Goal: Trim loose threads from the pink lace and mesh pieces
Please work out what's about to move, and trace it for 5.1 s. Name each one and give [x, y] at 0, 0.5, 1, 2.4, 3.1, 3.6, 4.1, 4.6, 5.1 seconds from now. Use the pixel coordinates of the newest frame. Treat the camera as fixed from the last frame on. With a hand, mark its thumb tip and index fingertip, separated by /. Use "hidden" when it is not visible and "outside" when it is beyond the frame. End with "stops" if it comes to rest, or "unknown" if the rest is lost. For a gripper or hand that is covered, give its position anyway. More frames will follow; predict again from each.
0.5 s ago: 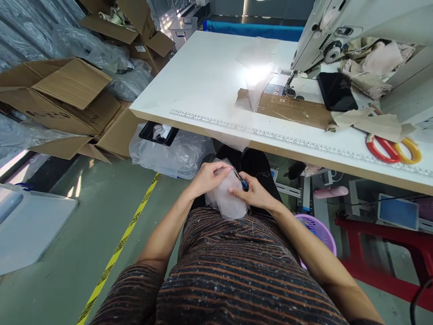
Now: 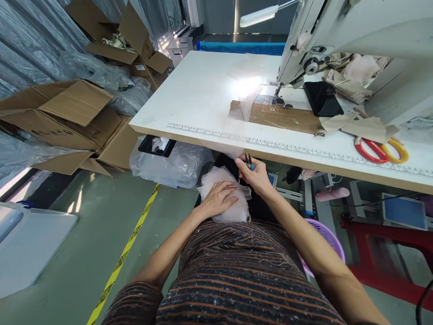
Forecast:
blue-handled thread snips: [249, 162] [242, 215] [246, 192] [239, 190] [242, 173] [251, 224] [239, 175] [235, 178] [239, 190]
stack of pink mesh pieces: [227, 197] [225, 196] [228, 206] [225, 199] [227, 199] [224, 199] [227, 201] [226, 200] [224, 200]
chain of sewn pink mesh pieces: [237, 122] [245, 122] [238, 131] [239, 126] [236, 129] [233, 135] [232, 133] [231, 127] [231, 127]
left hand: [236, 198]/[239, 191] [225, 164]/[228, 155] [234, 185]/[228, 186] [229, 184]/[229, 188] [220, 168]/[222, 169] [228, 174]/[246, 171] [234, 180]/[235, 181] [230, 178]/[230, 183] [229, 179]/[229, 182]
right hand: [235, 160]/[235, 163] [225, 224]/[226, 229] [236, 196]/[239, 204] [231, 192]/[238, 201] [227, 176]/[229, 182] [247, 234]/[244, 238] [242, 172]/[238, 188] [235, 174]/[232, 188] [226, 198]/[235, 198]

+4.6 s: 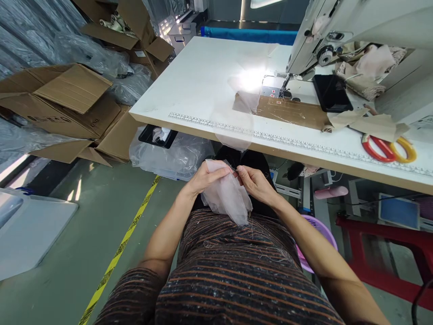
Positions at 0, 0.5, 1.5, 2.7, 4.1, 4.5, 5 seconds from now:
blue-handled thread snips: [237, 172] [240, 184] [249, 210] [234, 168] [248, 185] [239, 211] [238, 166]
chain of sewn pink mesh pieces: [235, 119] [235, 119] [239, 116] [237, 120] [229, 132] [234, 125] [234, 124]
left hand: [232, 171]/[231, 176] [230, 173]/[230, 176] [199, 150]/[238, 154] [230, 167]/[227, 171] [208, 168]/[238, 166] [235, 172]/[236, 160] [233, 168]/[231, 169]
right hand: [237, 167]/[234, 182] [227, 192]/[236, 192] [232, 216]/[234, 221] [234, 163]/[234, 178] [229, 190]/[231, 194] [234, 217]/[227, 215] [238, 161]/[236, 177]

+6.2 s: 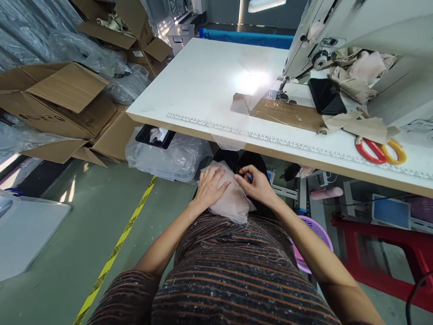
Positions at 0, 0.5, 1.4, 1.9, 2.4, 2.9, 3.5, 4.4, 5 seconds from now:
blue-handled thread snips: [247, 177] [248, 176] [236, 165] [233, 169] [236, 192] [263, 165] [254, 180] [245, 166] [236, 169]
chain of sewn pink mesh pieces: [233, 121] [230, 134] [247, 122] [249, 119] [249, 119] [249, 118] [245, 131] [236, 124] [238, 122]
left hand: [229, 183]/[225, 174] [206, 162]/[231, 162] [232, 169]/[230, 171] [233, 169]/[228, 175] [229, 179]/[224, 172] [240, 159]/[235, 166] [238, 169]/[235, 173] [235, 169]/[236, 170] [235, 172]/[233, 175]
right hand: [234, 177]/[239, 175] [229, 177]/[231, 184] [237, 159]/[235, 174] [233, 165]/[233, 178] [226, 201]/[234, 199] [245, 166]/[245, 170] [245, 183]/[241, 183] [248, 161]/[241, 178] [235, 165]/[237, 179]

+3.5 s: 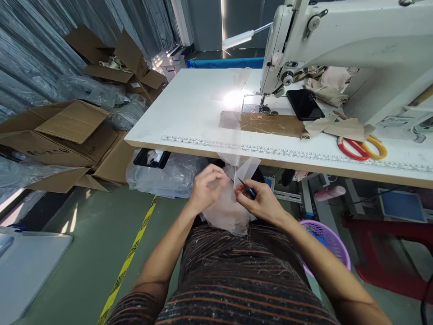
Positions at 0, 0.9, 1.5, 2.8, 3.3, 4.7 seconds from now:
blue-handled thread snips: [248, 190] [238, 177] [231, 181] [244, 178] [245, 227] [235, 193]
stack of pink mesh pieces: [227, 209] [226, 208] [225, 208] [223, 208] [221, 201] [220, 204]
chain of sewn pink mesh pieces: [233, 144] [225, 139] [226, 138] [221, 145] [224, 139] [223, 137]
left hand: [230, 181]/[229, 185] [229, 181]/[230, 182] [228, 184]/[228, 187] [216, 184]/[229, 175] [231, 181]/[231, 174] [225, 185]/[224, 185]
right hand: [239, 194]/[237, 194] [239, 172]/[236, 189] [228, 177]/[233, 190] [224, 180]/[229, 187] [239, 236]/[233, 237] [223, 201]/[233, 202]

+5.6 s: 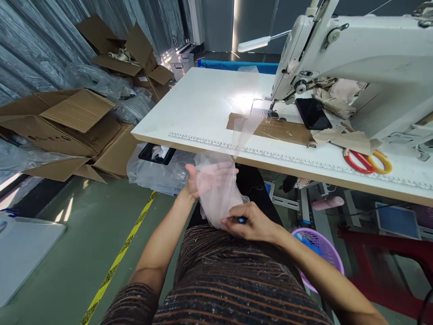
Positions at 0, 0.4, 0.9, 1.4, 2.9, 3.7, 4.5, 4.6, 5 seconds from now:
blue-handled thread snips: [239, 219] [247, 197] [232, 175] [230, 179] [244, 221] [232, 190] [234, 185] [238, 199] [249, 196]
stack of pink mesh pieces: [221, 196] [227, 206] [226, 205] [225, 207] [229, 212] [227, 209] [225, 208] [224, 208] [229, 206]
chain of sewn pink mesh pieces: [245, 132] [243, 140] [242, 136] [242, 136] [241, 144] [240, 146] [240, 141] stops
left hand: [191, 166]/[231, 171] [231, 186]/[230, 182] [228, 180]/[226, 185] [230, 181]/[226, 186] [239, 186]/[244, 188] [228, 194]/[231, 198] [227, 191]/[229, 197] [227, 191]/[230, 195] [227, 195]/[227, 186]
right hand: [226, 225]/[231, 232] [234, 199]/[232, 204] [230, 171]/[231, 186] [227, 179]/[232, 190] [231, 223]/[232, 230] [229, 187]/[235, 202] [228, 192]/[233, 201] [226, 204]/[234, 207] [237, 200]/[244, 199]

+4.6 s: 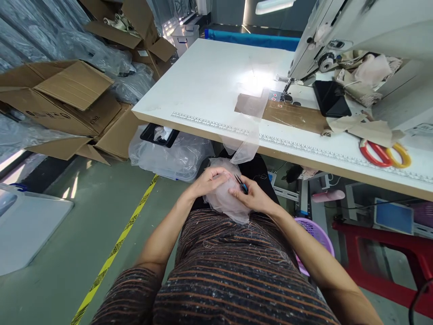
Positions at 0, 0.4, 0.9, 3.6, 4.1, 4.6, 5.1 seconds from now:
blue-handled thread snips: [242, 185] [252, 184] [247, 188] hidden [259, 176] [245, 165] [240, 163]
stack of pink mesh pieces: [227, 193] [230, 192] [226, 191] [206, 85] stops
chain of sewn pink mesh pieces: [247, 125] [247, 125] [247, 125] [249, 110] [243, 125] stops
single pink mesh piece: hidden hidden hidden [226, 176] [234, 183] [229, 177] [221, 179]
left hand: [230, 177]/[233, 181] [229, 181]/[230, 173] [230, 185]/[229, 170] [227, 210]/[235, 216] [242, 169]/[243, 160] [238, 170]/[235, 170] [238, 167]/[237, 170]
right hand: [229, 189]/[237, 193] [239, 187]/[247, 186] [236, 191]/[243, 188] unknown

